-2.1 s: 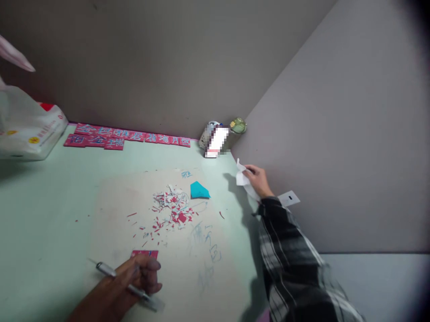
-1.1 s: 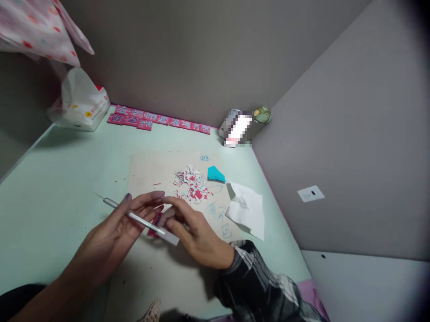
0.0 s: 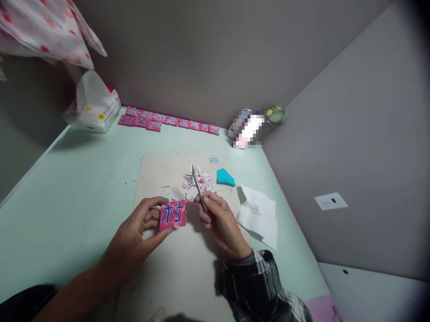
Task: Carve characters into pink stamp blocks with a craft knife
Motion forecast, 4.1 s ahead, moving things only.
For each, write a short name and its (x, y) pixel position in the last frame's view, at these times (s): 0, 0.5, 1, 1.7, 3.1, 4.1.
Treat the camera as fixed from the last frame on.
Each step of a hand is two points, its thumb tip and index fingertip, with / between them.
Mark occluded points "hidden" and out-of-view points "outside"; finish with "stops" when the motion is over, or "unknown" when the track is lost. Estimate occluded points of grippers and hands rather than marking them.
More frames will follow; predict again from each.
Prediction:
silver craft knife: (200, 190) (188, 192) (189, 197) (182, 216) (176, 217) (181, 210)
pink stamp block with blue character: (173, 215) (177, 217) (164, 205) (149, 207) (146, 211) (154, 207)
left hand: (175, 225)/(166, 205) (179, 225)/(166, 206) (168, 211)/(155, 194) (157, 199)/(154, 195) (160, 200)/(152, 201) (153, 211)/(155, 202)
right hand: (202, 196)/(197, 201) (195, 201)/(185, 202) (192, 204)/(187, 206) (185, 222)/(174, 211) (183, 225)/(171, 213) (188, 220)/(177, 207)

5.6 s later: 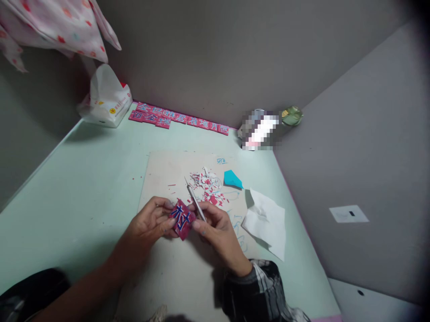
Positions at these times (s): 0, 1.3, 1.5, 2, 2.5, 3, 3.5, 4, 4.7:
silver craft knife: (198, 204) (200, 202) (198, 202) (197, 204) (194, 214) (191, 210) (185, 218) (186, 218) (189, 210)
pink stamp block with blue character: (182, 219) (175, 216) (176, 220) (178, 222) (176, 227) (156, 209) (147, 204) (147, 204) (163, 220)
left hand: (180, 216)/(172, 211) (169, 205)/(183, 208) (174, 209)/(185, 213) (180, 215)/(187, 219) (185, 227)/(181, 233) (166, 204)/(163, 204) (160, 197)/(156, 197) (161, 198)/(156, 198) (172, 212)/(165, 213)
right hand: (190, 221)/(187, 211) (194, 214)/(190, 206) (192, 216)/(191, 216) (190, 219)/(192, 220) (190, 226)/(190, 227) (196, 220)/(186, 203) (191, 227)/(178, 211) (193, 227)/(179, 210) (196, 220)/(185, 206)

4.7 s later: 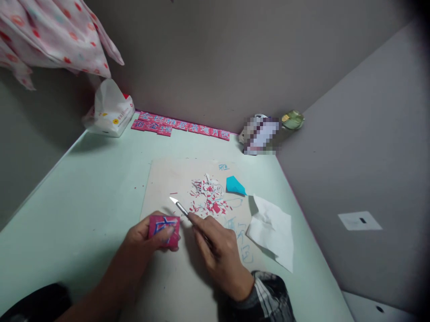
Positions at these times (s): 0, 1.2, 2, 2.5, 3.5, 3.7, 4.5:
silver craft knife: (191, 220) (202, 227) (196, 213) (198, 214) (161, 209) (162, 211) (167, 220)
pink stamp block with blue character: (164, 231) (160, 229) (164, 234) (166, 233) (142, 210) (143, 211) (147, 221)
clear plastic knife cap: hidden (210, 254) (210, 254) (210, 254) (210, 254) (207, 250) (197, 236)
left hand: (173, 223)/(166, 223) (167, 218)/(166, 227) (175, 227)/(169, 236) (178, 229)/(177, 223) (153, 205)/(152, 199) (152, 205)/(152, 201) (158, 215)/(158, 213)
right hand: (198, 231)/(187, 216) (255, 143)/(253, 137) (204, 219)/(199, 221) (202, 223)/(202, 220) (209, 222)/(202, 226) (197, 242)/(198, 241) (191, 240)/(193, 234)

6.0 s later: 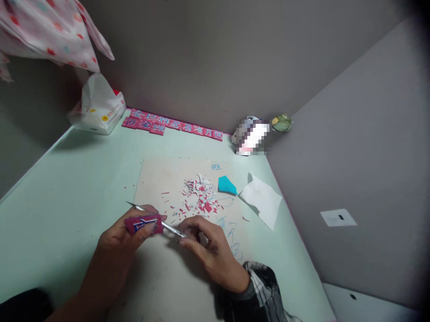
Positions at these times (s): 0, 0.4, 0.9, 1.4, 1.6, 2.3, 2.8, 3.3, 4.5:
silver craft knife: (163, 224) (165, 226) (183, 216) (183, 217) (183, 224) (184, 222) (184, 228) (188, 226) (183, 227)
pink stamp block with blue character: (144, 224) (158, 235) (155, 234) (151, 220) (148, 217) (153, 230) (152, 228) stops
left hand: (154, 220)/(153, 217) (168, 233)/(168, 235) (166, 226)/(167, 226) (157, 217)/(160, 209) (155, 215)/(159, 205) (159, 221)/(161, 217) (163, 222)/(164, 219) (165, 222)/(163, 218) (166, 223)/(161, 224)
right hand: (178, 241)/(178, 233) (176, 242)/(175, 233) (191, 224)/(182, 221) (188, 228)/(182, 221) (185, 233)/(181, 225) (187, 234)/(182, 223) (185, 235)/(179, 228) (191, 230)/(179, 223) (192, 232)/(180, 224)

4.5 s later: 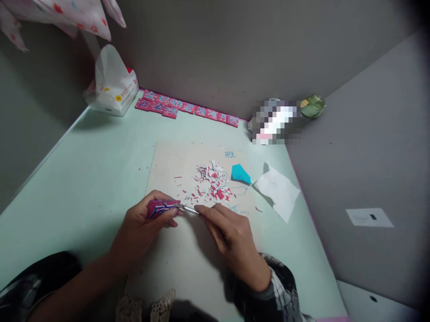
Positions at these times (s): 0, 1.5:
left hand: (179, 206)/(175, 207) (176, 204)/(166, 213)

